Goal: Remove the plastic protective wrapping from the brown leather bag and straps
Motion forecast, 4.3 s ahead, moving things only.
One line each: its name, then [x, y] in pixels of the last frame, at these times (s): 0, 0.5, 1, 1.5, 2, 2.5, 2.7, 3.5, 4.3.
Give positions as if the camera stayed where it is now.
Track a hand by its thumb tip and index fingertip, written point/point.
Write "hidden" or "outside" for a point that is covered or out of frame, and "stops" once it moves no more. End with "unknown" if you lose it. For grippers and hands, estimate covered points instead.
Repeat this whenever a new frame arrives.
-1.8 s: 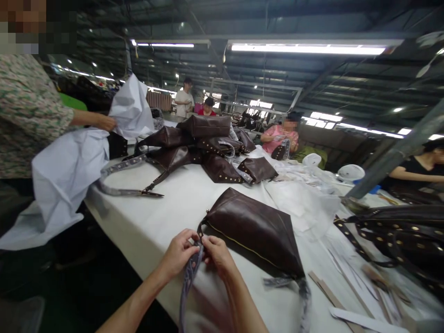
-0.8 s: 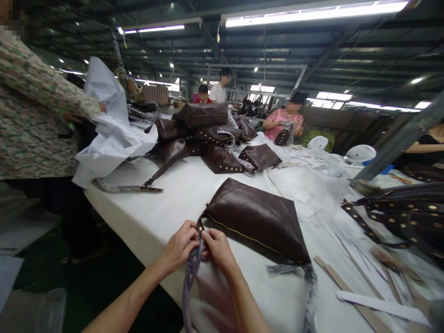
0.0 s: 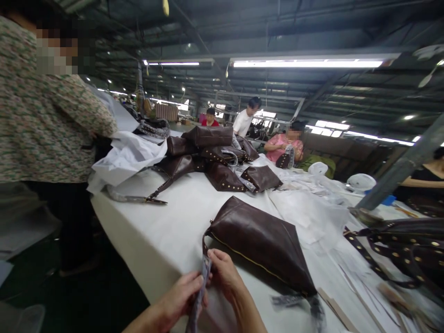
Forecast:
brown leather bag with plastic-wrapped straps: [260, 242] [263, 245] [270, 250] [268, 255] [261, 259] [263, 257] [263, 256] [267, 255] [274, 250]
left hand: [205, 274]/[210, 283] [195, 293]/[190, 295] [221, 286]/[225, 290] [210, 311]/[212, 318] [213, 302]/[216, 310] [206, 300]/[206, 309] [206, 294]/[206, 307] [198, 312]/[197, 321] [221, 294]/[225, 305]
right hand: [208, 249]/[208, 261] [198, 237]/[196, 241] [211, 252]/[210, 249] [214, 256]/[204, 274] [214, 274]/[211, 313] [218, 296]/[204, 273] [209, 297]/[204, 295] [224, 283]/[213, 296] [233, 287]/[221, 293]

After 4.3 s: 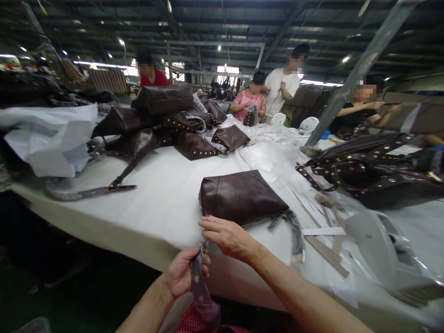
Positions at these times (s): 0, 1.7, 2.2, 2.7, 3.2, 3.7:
brown leather bag with plastic-wrapped straps: [241, 197] [232, 184] [230, 182] [232, 182] [229, 184] [224, 183]
left hand: [203, 245]/[207, 252] [186, 191]/[192, 187] unknown
right hand: [210, 237]/[201, 245] [279, 325]/[266, 316] outside outside [246, 285]/[244, 278] [262, 258]/[256, 259]

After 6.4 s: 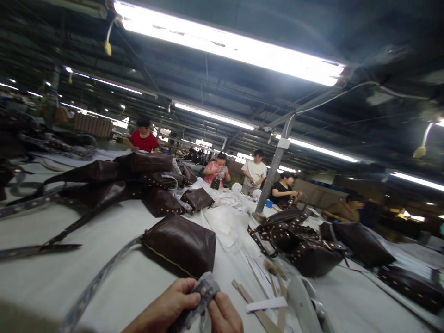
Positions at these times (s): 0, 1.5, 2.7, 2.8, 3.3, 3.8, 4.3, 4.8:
left hand: [206, 296]/[204, 295] [189, 319]/[190, 318] [207, 312]/[215, 301] [207, 307]/[211, 304] [204, 305]/[208, 300] [199, 303]/[199, 306] [198, 293]/[199, 296] [201, 297]/[201, 299]
right hand: [209, 302]/[199, 293] [216, 320]/[225, 293] [205, 297]/[209, 289] [204, 293]/[208, 283] [206, 287]/[209, 278] [205, 289]/[208, 277] [201, 287]/[205, 273] [207, 288]/[203, 277]

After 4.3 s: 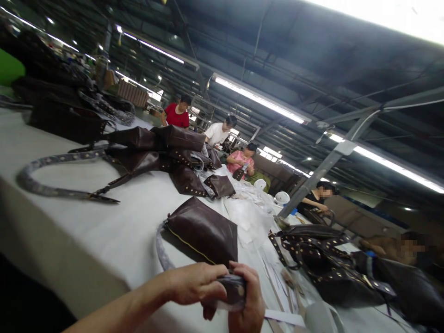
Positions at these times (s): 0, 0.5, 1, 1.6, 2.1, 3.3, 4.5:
brown leather bag with plastic-wrapped straps: [205, 232] [207, 238] [210, 242] [219, 247] [225, 249] [223, 249] [209, 250]
left hand: [232, 298]/[230, 299] [231, 301]/[231, 302] [223, 293]/[227, 295] [223, 301]/[223, 304] [216, 301]/[215, 312] [218, 302]/[216, 311] [214, 302]/[212, 312]
right hand: [231, 288]/[235, 274] [233, 288]/[232, 276] [227, 289]/[227, 273] [227, 291]/[230, 278] [227, 281]/[223, 277] unknown

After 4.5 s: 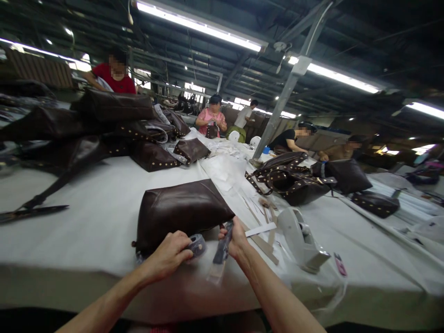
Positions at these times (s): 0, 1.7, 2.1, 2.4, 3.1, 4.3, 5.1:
brown leather bag with plastic-wrapped straps: [182, 213] [178, 220] [176, 223] [175, 225] [179, 222] [184, 224] [179, 221]
left hand: [190, 251]/[192, 259] [193, 276]/[191, 274] [185, 291]/[187, 289] [185, 290]/[190, 290] [189, 284]/[192, 287] [199, 263]/[196, 270] [207, 254]/[201, 262]
right hand: [234, 216]/[226, 220] [219, 233]/[229, 223] [226, 233]/[232, 221] [229, 234]/[229, 228] [224, 247]/[223, 249] [206, 264]/[205, 263] unknown

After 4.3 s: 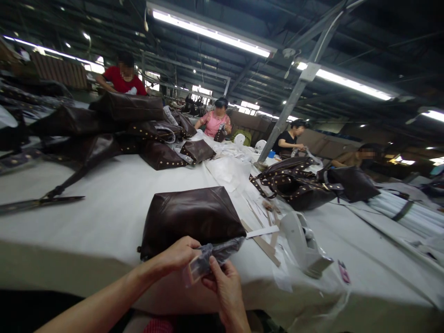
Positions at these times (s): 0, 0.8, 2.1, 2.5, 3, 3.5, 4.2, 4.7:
brown leather bag with plastic-wrapped straps: [191, 219] [186, 216] [185, 201] [185, 206] [187, 213] stops
white and tan paper strip: [262, 232] [262, 232] [232, 281] [215, 273] [211, 269] [207, 263] [205, 262] [206, 257]
left hand: [204, 256]/[200, 262] [212, 248]/[205, 255] [206, 229]/[205, 236] [204, 243]/[204, 249] [203, 250]/[206, 254] [204, 249]/[203, 255] [204, 251]/[204, 255] [205, 248]/[205, 250]

